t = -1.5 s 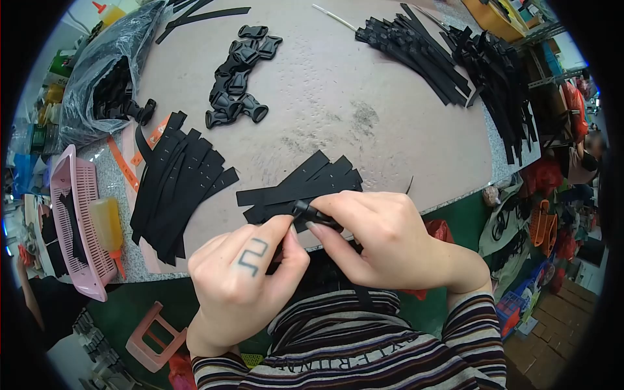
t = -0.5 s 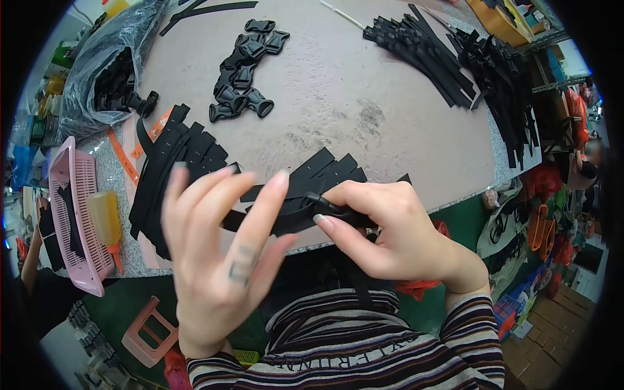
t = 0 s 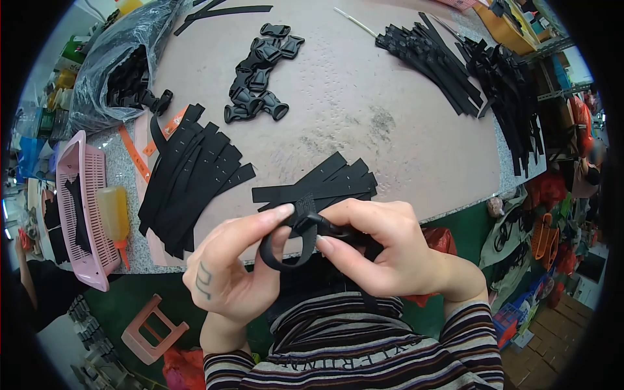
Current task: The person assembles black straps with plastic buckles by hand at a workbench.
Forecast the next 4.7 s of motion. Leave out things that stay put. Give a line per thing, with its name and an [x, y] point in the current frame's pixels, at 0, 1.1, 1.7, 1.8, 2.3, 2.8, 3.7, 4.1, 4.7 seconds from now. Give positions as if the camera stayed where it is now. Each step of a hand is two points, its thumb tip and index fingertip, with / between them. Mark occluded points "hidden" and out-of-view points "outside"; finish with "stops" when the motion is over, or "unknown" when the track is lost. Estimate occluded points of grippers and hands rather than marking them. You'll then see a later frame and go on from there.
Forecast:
black plastic buckle with attached strap: [327, 226] [319, 238] [324, 254] [330, 249] [319, 276] [312, 274] [320, 256] [316, 275] [319, 284]
short black webbing strap: [285, 255] [296, 262] [312, 265] [317, 262] [310, 293] [314, 286] [282, 253] [285, 274] [288, 284]
left hand: [286, 227]/[268, 211] [285, 241]/[289, 228] [291, 266]/[300, 254] [281, 265]/[286, 250] [305, 300]/[290, 241] [330, 301]/[295, 260] [226, 192]/[250, 210] [291, 269]/[297, 259] [295, 279]/[296, 263]
right hand: [322, 244]/[322, 226] [314, 250]/[312, 223] [316, 261]/[314, 239] [321, 263]/[318, 238] [324, 276]/[314, 257] [326, 270]/[314, 256] [323, 271]/[314, 257] [328, 284]/[312, 265] [330, 294]/[315, 279]

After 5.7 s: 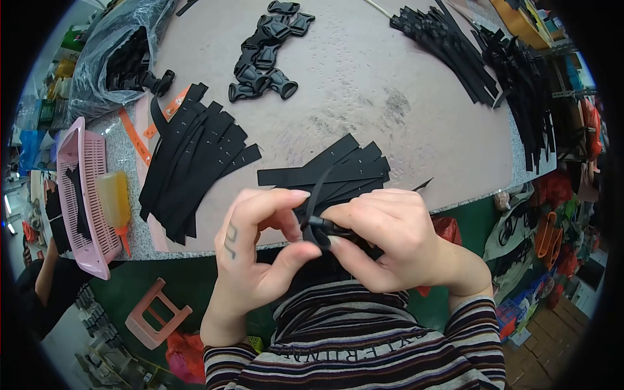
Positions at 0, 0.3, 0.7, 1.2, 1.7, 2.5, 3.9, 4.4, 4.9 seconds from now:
black plastic buckle with attached strap: [330, 226] [324, 224] [320, 229] [329, 235] [338, 249] [350, 269] [384, 207] [535, 59] [520, 47]
short black webbing strap: [312, 216] [311, 223] [308, 220] [315, 226] [301, 233] [294, 263] [324, 196] hidden hidden
left hand: [324, 250]/[292, 194] [321, 234]/[309, 195] [326, 252]/[304, 194] [252, 210]/[293, 185] [291, 213]/[277, 218] [297, 257]/[285, 254] [327, 204]/[327, 185] [285, 209]/[288, 190] [283, 215]/[291, 210]
right hand: [333, 240]/[332, 221] [334, 235]/[331, 213] [336, 243]/[332, 220] [340, 246]/[335, 234] [346, 259]/[333, 245] [334, 304]/[332, 264] [399, 208]/[380, 209] [532, 64]/[538, 60] [517, 46]/[529, 38]

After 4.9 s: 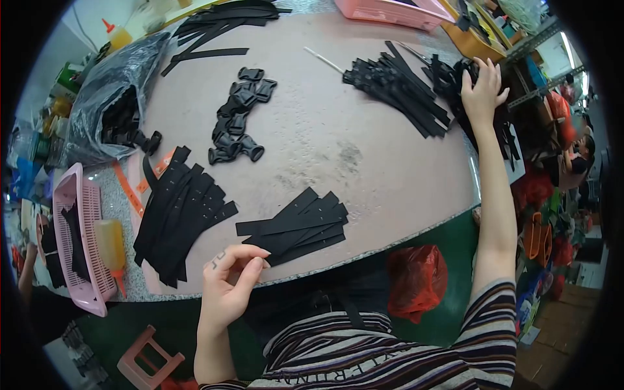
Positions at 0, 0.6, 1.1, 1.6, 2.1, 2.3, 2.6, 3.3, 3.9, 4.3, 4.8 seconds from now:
black plastic buckle: [251, 148] [279, 143] [286, 208] [280, 229] [281, 233] [280, 237] [280, 238] [297, 275] [335, 279] [377, 188] [320, 231]
long black webbing strap: hidden hidden [205, 228] [252, 238] [257, 240] [259, 240] [258, 244] [247, 284] [307, 305] [392, 226] [356, 239]
short black webbing strap: hidden hidden hidden hidden hidden hidden hidden hidden hidden [309, 215] [281, 245]
left hand: [258, 259]/[264, 254] [226, 249]/[227, 244] [214, 236]/[201, 232] [251, 247]/[249, 233] [255, 249]/[254, 228] [257, 247]/[259, 227] [255, 252]/[259, 233] [271, 289]/[264, 278] [313, 309]/[310, 305] [311, 223]/[308, 211] [271, 248]/[274, 236]
right hand: [465, 70]/[476, 58] [281, 160]/[280, 132] [291, 214]/[285, 206] [277, 237]/[280, 222] [280, 240]/[281, 225] [279, 244]/[279, 228] [283, 247]/[279, 232] [304, 284]/[284, 273] [338, 306]/[315, 288] [391, 195]/[369, 204] [328, 248]/[323, 236]

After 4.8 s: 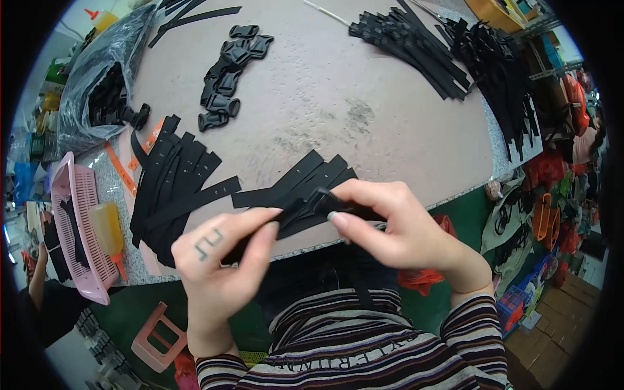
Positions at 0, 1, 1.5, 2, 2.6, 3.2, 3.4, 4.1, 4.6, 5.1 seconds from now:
black plastic buckle: [326, 203] [293, 224] [297, 222] [297, 221] [282, 236] [279, 252] [280, 260] [288, 286] [304, 303] [315, 273]
long black webbing strap: [369, 213] [390, 183] [390, 183] [395, 190] [359, 194] [342, 195] [342, 200] [346, 202] [344, 203] [362, 195]
short black webbing strap: [278, 220] [271, 234] [277, 221] [263, 239] [261, 275] [273, 282] [274, 282] [286, 306] [251, 286] [253, 272]
left hand: [266, 224]/[269, 211] [273, 241]/[268, 227] [273, 236]/[272, 207] [267, 243]/[265, 215] [251, 252]/[232, 247] [272, 272]/[243, 273] [258, 279]/[250, 274] [287, 289]/[275, 266] [215, 364]/[261, 269] [269, 272]/[253, 263]
right hand: [334, 223]/[329, 208] [300, 238]/[307, 225] [303, 237]/[310, 223] [304, 234]/[294, 207] [289, 254]/[281, 218] [286, 269]/[281, 232] [285, 273]/[279, 238] [301, 289]/[285, 281] [317, 309]/[297, 297] [305, 290]/[302, 265]

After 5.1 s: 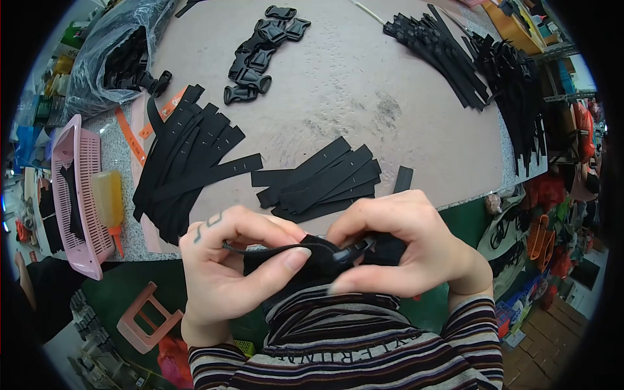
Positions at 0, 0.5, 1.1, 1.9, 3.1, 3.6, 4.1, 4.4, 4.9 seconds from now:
black plastic buckle: [349, 255] [344, 259] [350, 263] [332, 246] [513, 54] hidden hidden hidden hidden
long black webbing strap: [403, 180] [400, 184] [390, 184] [382, 192] hidden hidden hidden hidden hidden
short black webbing strap: [283, 251] [279, 252] [282, 261] [276, 225] hidden hidden hidden hidden hidden
black plastic buckle: hidden hidden hidden hidden [282, 20] [275, 30] [300, 151] [300, 158] [300, 163]
long black webbing strap: [206, 177] [206, 177] [206, 177] [206, 177] [206, 177] [206, 177] [219, 168] [256, 186] [267, 186]
left hand: [300, 252]/[285, 241] [301, 256]/[280, 245] [305, 276]/[282, 252] [299, 229]/[300, 236] [275, 212]/[284, 204] [291, 225]/[301, 217] [231, 166]/[223, 157] [267, 180]/[268, 159] [272, 191]/[269, 173]
right hand: [337, 273]/[336, 246] [336, 279]/[331, 256] [345, 287]/[333, 263] [351, 244]/[327, 248] [506, 43]/[511, 42] [267, 41]/[283, 28] [304, 165]/[298, 148] [302, 172]/[301, 156] [298, 175]/[312, 158]

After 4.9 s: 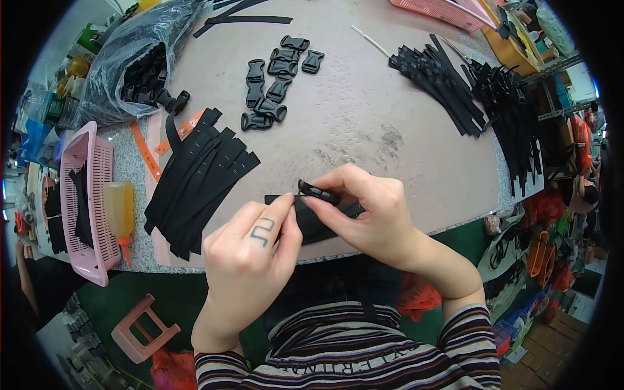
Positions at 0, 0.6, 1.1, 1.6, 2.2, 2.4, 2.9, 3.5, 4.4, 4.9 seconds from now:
black plastic buckle: [318, 192] [317, 196] [313, 205] [313, 210] [315, 238] [317, 246] [320, 250] [361, 257] [397, 194] [371, 231]
long black webbing strap: [285, 210] [265, 232] [274, 229] [281, 220] [266, 243] [266, 251] [269, 257] [325, 297] [409, 233] [396, 243]
short black webbing strap: hidden hidden hidden hidden hidden hidden hidden hidden [355, 191] [324, 181]
left hand: [289, 214]/[287, 199] [279, 210]/[282, 198] [283, 214]/[283, 201] [281, 212]/[285, 195] [293, 248]/[284, 218] [297, 262]/[284, 241] [300, 265]/[286, 253] [337, 298]/[325, 298] [345, 191]/[335, 190] [318, 181]/[316, 175]
right hand: [312, 201]/[324, 187] [314, 209]/[312, 194] [307, 217]/[313, 200] [307, 218]/[316, 201] [325, 248]/[308, 227] [327, 257]/[309, 240] [330, 262]/[310, 248] [363, 294]/[343, 275] [396, 203]/[377, 203] [367, 241]/[361, 220]

